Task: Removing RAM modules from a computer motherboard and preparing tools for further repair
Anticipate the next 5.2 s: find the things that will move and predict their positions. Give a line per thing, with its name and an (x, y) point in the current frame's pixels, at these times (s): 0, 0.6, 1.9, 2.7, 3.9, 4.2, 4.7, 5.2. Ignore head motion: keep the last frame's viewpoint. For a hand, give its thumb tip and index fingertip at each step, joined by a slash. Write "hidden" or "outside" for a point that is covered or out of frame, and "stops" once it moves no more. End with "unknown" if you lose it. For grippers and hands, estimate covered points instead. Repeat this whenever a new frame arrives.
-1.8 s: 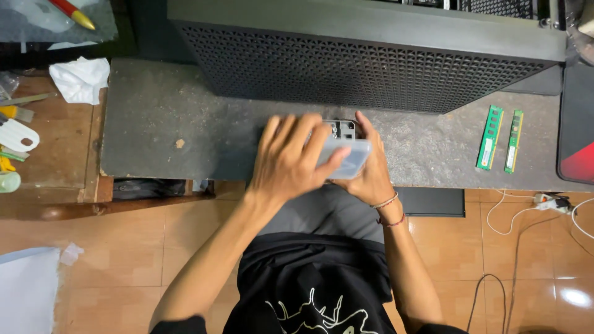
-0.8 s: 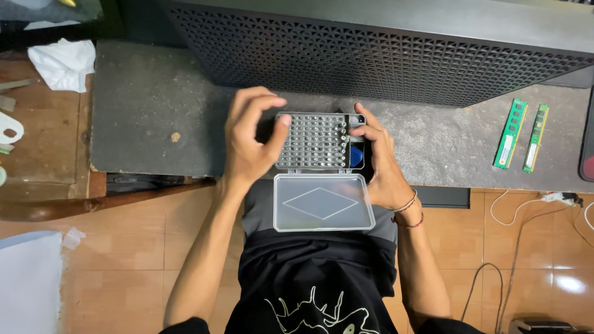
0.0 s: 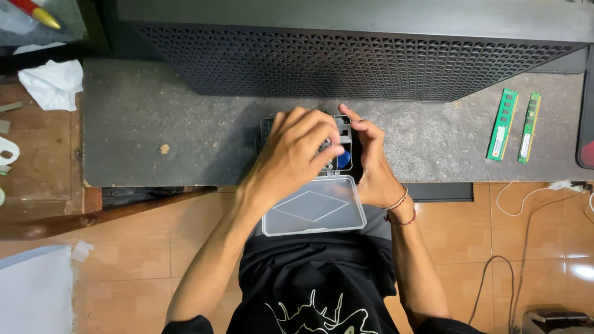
small silver screwdriver bit: hidden hidden hidden hidden hidden (322, 97) (325, 110) hidden
left hand: (338, 144)/(333, 146) (319, 117)/(321, 113) (307, 117)/(318, 119) (322, 103)/(329, 106) (328, 116)/(339, 112) (311, 94)/(310, 93) (317, 108)/(316, 110) (341, 114)/(342, 106)

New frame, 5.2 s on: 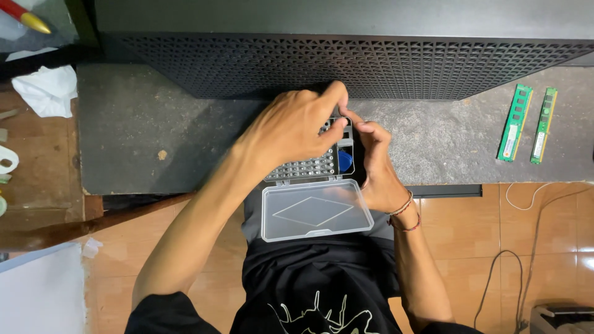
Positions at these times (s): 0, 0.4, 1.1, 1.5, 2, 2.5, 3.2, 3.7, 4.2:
left hand: (340, 121)/(342, 112) (327, 111)/(342, 112) (332, 116)/(339, 116) (323, 120)/(333, 122) (314, 123)/(324, 130) (304, 121)/(321, 134) (324, 119)/(339, 124) (327, 121)/(335, 127) (300, 120)/(321, 119)

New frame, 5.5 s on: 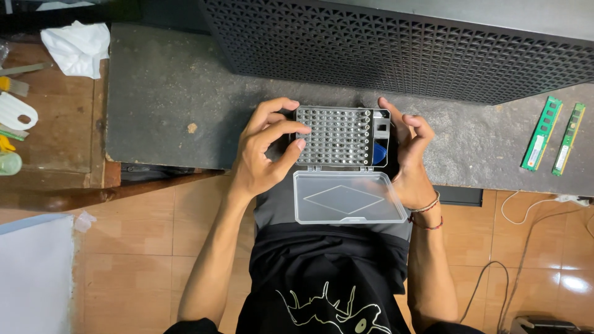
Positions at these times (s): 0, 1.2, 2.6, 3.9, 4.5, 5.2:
left hand: (302, 141)/(308, 130) (289, 131)/(316, 107) (295, 139)/(308, 139) (295, 124)/(299, 125) (297, 129)/(301, 127) (300, 133)/(303, 128)
right hand: (356, 190)/(402, 119) (360, 189)/(403, 120) (360, 189)/(404, 120) (354, 166)/(397, 118) (365, 182)/(410, 123) (363, 182)/(413, 124)

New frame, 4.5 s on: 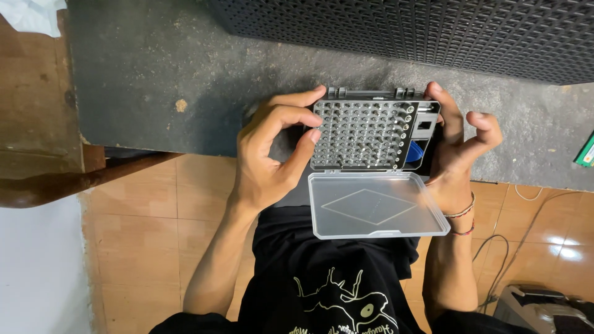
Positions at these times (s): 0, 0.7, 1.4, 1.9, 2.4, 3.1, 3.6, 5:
small silver screwdriver bit: hidden hidden hidden hidden (349, 114) (325, 132) (348, 144) (342, 114)
left hand: (313, 128)/(318, 125) (317, 132)/(321, 126) (335, 129)/(337, 124) (337, 123)/(339, 127) (338, 111)/(339, 124) (317, 125)/(318, 116) (347, 155)/(341, 135) (333, 105)/(341, 110)
right hand: (391, 190)/(463, 124) (389, 189)/(469, 127) (384, 174)/(469, 128) (388, 173)/(473, 132) (389, 180)/(469, 131) (391, 171)/(469, 125) stops

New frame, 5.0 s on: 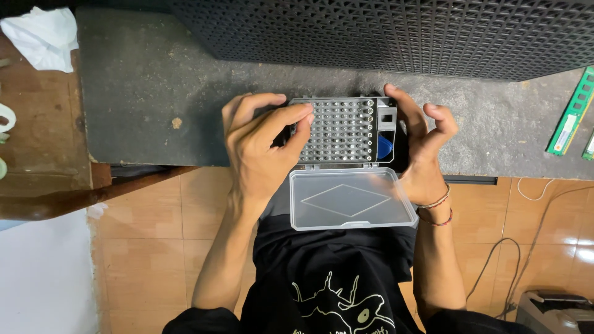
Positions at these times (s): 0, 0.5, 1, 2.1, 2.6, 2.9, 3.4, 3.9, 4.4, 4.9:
left hand: (302, 109)/(308, 112) (307, 105)/(311, 119) (290, 125)/(313, 122) (363, 121)/(377, 114) (310, 174)/(312, 107) (276, 185)/(307, 108) (327, 204)/(301, 99) (326, 201)/(301, 100) (326, 199)/(300, 101) (325, 195)/(301, 101)
right hand: (363, 166)/(419, 118) (363, 169)/(421, 118) (364, 167)/(419, 118) (366, 168)/(424, 117) (362, 177)/(414, 115) (382, 173)/(386, 110) (409, 145)/(389, 105) (406, 123)/(387, 100) (404, 123)/(384, 104) (430, 111)/(411, 97)

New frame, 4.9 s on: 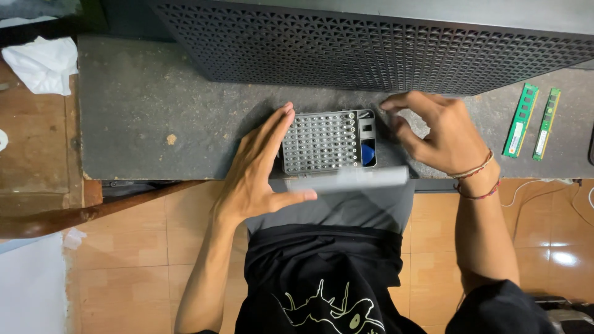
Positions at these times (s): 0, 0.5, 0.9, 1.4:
screwdriver bit case with clear lid: (329, 142) (330, 140) (323, 141) (308, 135)
left hand: (316, 197)/(292, 113) (312, 194)/(307, 170) (306, 175)/(310, 173) (278, 150)/(262, 159)
right hand: (403, 120)/(386, 108) (395, 124)/(380, 111) (376, 127)/(368, 126) (367, 146)/(363, 141)

